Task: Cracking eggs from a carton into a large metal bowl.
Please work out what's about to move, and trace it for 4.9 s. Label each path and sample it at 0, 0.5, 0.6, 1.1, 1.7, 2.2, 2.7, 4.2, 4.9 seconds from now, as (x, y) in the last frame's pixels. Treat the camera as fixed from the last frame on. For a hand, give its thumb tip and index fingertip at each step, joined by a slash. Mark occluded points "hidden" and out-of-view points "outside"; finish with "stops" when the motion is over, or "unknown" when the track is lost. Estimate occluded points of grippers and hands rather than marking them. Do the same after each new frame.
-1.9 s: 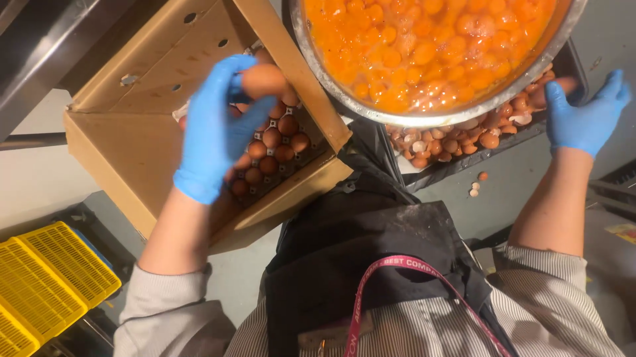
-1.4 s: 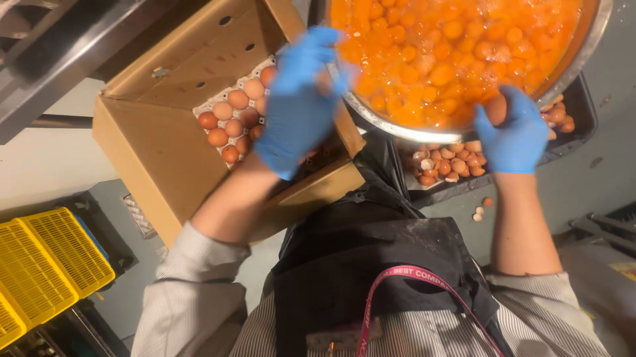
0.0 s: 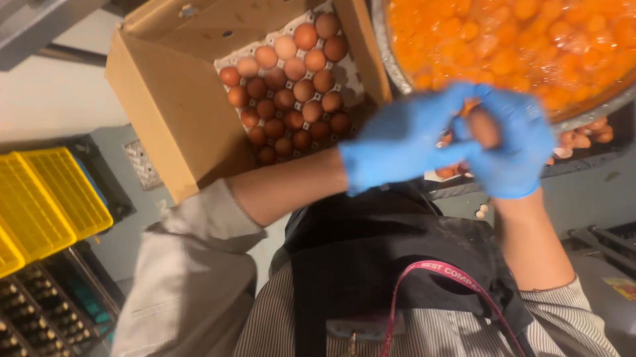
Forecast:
brown egg: (483, 127) (521, 131) (528, 132) (557, 135) (611, 83) hidden hidden hidden hidden
brown egg: (340, 123) (340, 123) (340, 123) (338, 118) (334, 109) (470, 123) (573, 103) hidden hidden
brown egg: (327, 25) (327, 25) (327, 25) (327, 25) (327, 25) (327, 25) (320, 23) (541, 121) outside
brown egg: (335, 48) (335, 48) (335, 48) (335, 48) (335, 48) (335, 48) (335, 48) hidden (318, 50)
left hand: (462, 138)/(464, 82) (331, 131)/(342, 128) (333, 133)/(342, 128) (344, 130)/(342, 129) (336, 121)/(338, 112) (467, 141)/(475, 81) (321, 41)/(314, 19) (343, 63)/(332, 53) (319, 60)/(317, 40)

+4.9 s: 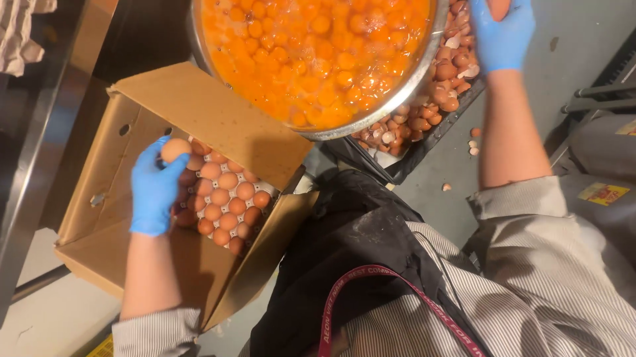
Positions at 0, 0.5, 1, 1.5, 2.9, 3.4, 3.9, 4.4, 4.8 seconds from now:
brown egg: (176, 151) (313, 143) (374, 72) (470, 15) hidden hidden hidden hidden hidden
brown egg: (261, 199) (253, 194) (241, 187) (227, 178) (477, 2) hidden hidden hidden hidden
brown egg: (251, 176) (251, 176) (251, 176) hidden (189, 155) (314, 125) (380, 60) (356, 33) outside
brown egg: (245, 190) (245, 190) (245, 190) (245, 190) (245, 190) (245, 190) (245, 190) (233, 185) (220, 179)
left hand: (185, 155)/(177, 141) (304, 167)/(282, 138) (268, 197)/(268, 189) (227, 194)/(222, 174) (200, 166)/(187, 160) (309, 146)/(282, 122) (230, 180)/(221, 165) (239, 181)/(236, 179) (223, 183)/(217, 180)
right hand: (477, 13)/outside (321, 153)/(316, 113) (364, 73)/(373, 46) (444, 25)/outside (451, 27)/(464, 9) (320, 136)/(306, 97) (369, 73)/(380, 45) (350, 49)/(361, 26) (411, 14)/outside

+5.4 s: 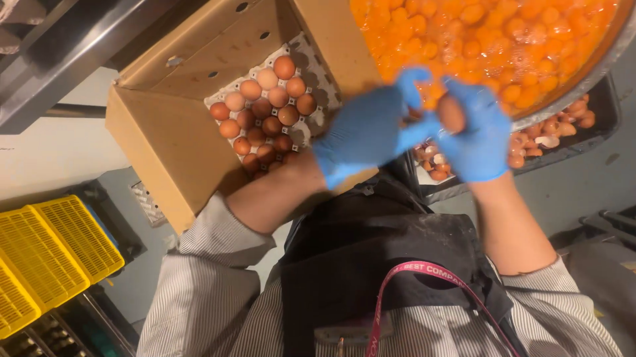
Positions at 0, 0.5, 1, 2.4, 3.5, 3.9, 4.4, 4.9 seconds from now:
brown egg: (451, 113) (518, 86) outside hidden hidden hidden hidden hidden
brown egg: (305, 103) (310, 105) (297, 88) (550, 64) hidden hidden hidden hidden
brown egg: (295, 86) (295, 86) hidden (308, 95) (540, 100) (545, 55) (598, 42) hidden
brown egg: (284, 66) (284, 66) (284, 66) (284, 66) (284, 77) (286, 78) (273, 89) (262, 79)
left hand: (425, 133)/(407, 99) (304, 105)/(302, 98) (289, 94)/(283, 96) (299, 92)/(298, 90) (289, 77)/(278, 54) (286, 79)/(283, 71) (280, 99)/(273, 74) (265, 84)/(263, 70)
right hand: (431, 129)/(450, 93) (502, 93)/(529, 74) (604, 63)/(623, 47) (530, 70)/(565, 57) (513, 107)/(547, 87) (524, 59)/(549, 56) (586, 48)/(602, 46) (559, 76)/(571, 61)

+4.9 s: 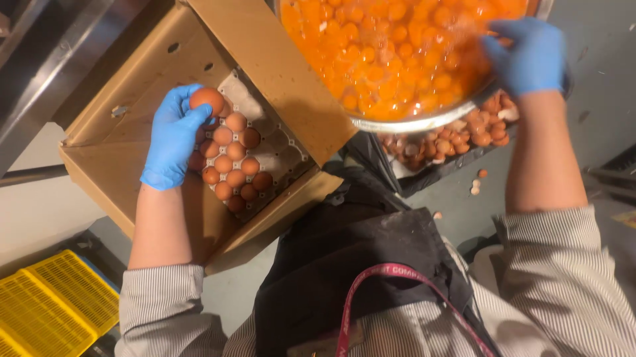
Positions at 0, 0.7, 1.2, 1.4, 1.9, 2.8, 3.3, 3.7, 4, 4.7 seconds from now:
brown egg: (207, 102) (210, 98) (200, 99) (206, 99) (431, 101) (456, 43) (542, 72) hidden hidden hidden
brown egg: (249, 138) (249, 138) (249, 138) (249, 138) (249, 138) (251, 131) (229, 103) (296, 120) (422, 113) (448, 33)
left hand: (207, 107)/(204, 94) (210, 104)/(204, 87) (203, 104)/(196, 86) (217, 112)/(206, 82) (296, 134)/(276, 96) (246, 133)/(243, 132) (238, 117)/(228, 100) (309, 139)/(297, 100) (344, 149)/(335, 105) (247, 118)/(241, 115)
right hand: (491, 48)/(499, 31) (470, 44)/(474, 33) (564, 20)/(558, 29) (537, 89)/(550, 73) (413, 108)/(422, 90) (445, 53)/(462, 31) (533, 64)/(551, 59) (502, 96)/(522, 77) (399, 121)/(419, 86) (433, 43)/(459, 21)

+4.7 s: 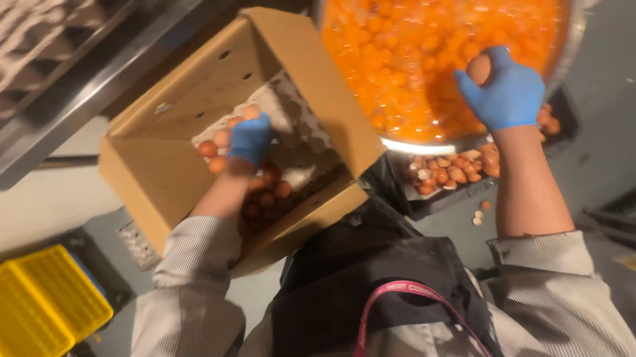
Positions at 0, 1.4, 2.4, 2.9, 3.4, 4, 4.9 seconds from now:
brown egg: (251, 112) hidden (382, 158) (457, 101) (557, 127) hidden hidden
brown egg: (282, 188) (282, 188) hidden hidden (273, 167) (456, 131) (534, 57)
left hand: (273, 129)/(268, 125) (252, 122)/(245, 101) (384, 193)/(370, 150) (261, 198)/(255, 195) (271, 176)/(270, 162) (296, 154)/(269, 119) (265, 164)/(261, 160)
right hand: (465, 76)/(492, 59) (439, 98)/(468, 76) (400, 172)/(410, 141) (448, 102)/(474, 79) (543, 127)/(574, 111) (438, 139)/(449, 121) (508, 66)/(529, 45)

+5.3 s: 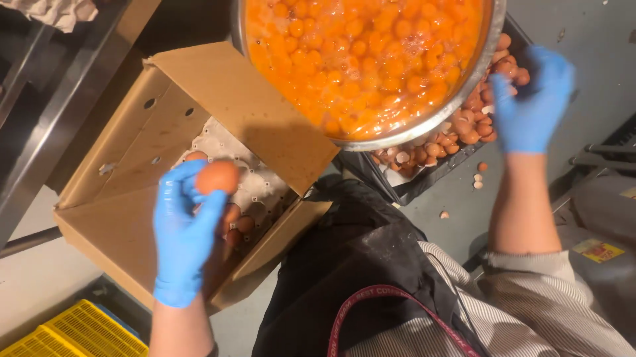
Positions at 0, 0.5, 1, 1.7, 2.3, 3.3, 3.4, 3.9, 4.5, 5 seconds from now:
brown egg: (217, 178) (435, 103) (387, 60) hidden hidden hidden hidden hidden hidden hidden
brown egg: hidden hidden hidden (345, 166) (432, 77) hidden hidden hidden hidden hidden
brown egg: (210, 174) (210, 174) (210, 174) (210, 174) (210, 162) (342, 163) (354, 158) (407, 82) hidden hidden
brown egg: (196, 158) (196, 158) (196, 158) (196, 158) (196, 158) (196, 158) (196, 158) (192, 155) (163, 138) (410, 101)
left hand: (226, 187)/(213, 164) (222, 159)/(205, 146) (230, 172)/(225, 171) (333, 186)/(313, 141) (186, 161)/(190, 163) (335, 180)/(324, 151) (341, 175)/(330, 147) (202, 167)/(175, 141) (184, 155)/(166, 132) (245, 145)/(221, 128)
right hand: (498, 87)/(525, 59) (417, 112)/(436, 88) (379, 68)/(401, 47) (354, 169)/(366, 122) (417, 91)/(431, 68) (381, 157)/(391, 123) (359, 157)/(363, 131) (391, 94)/(405, 77) (467, 106)/(504, 76) (391, 114)/(404, 86)

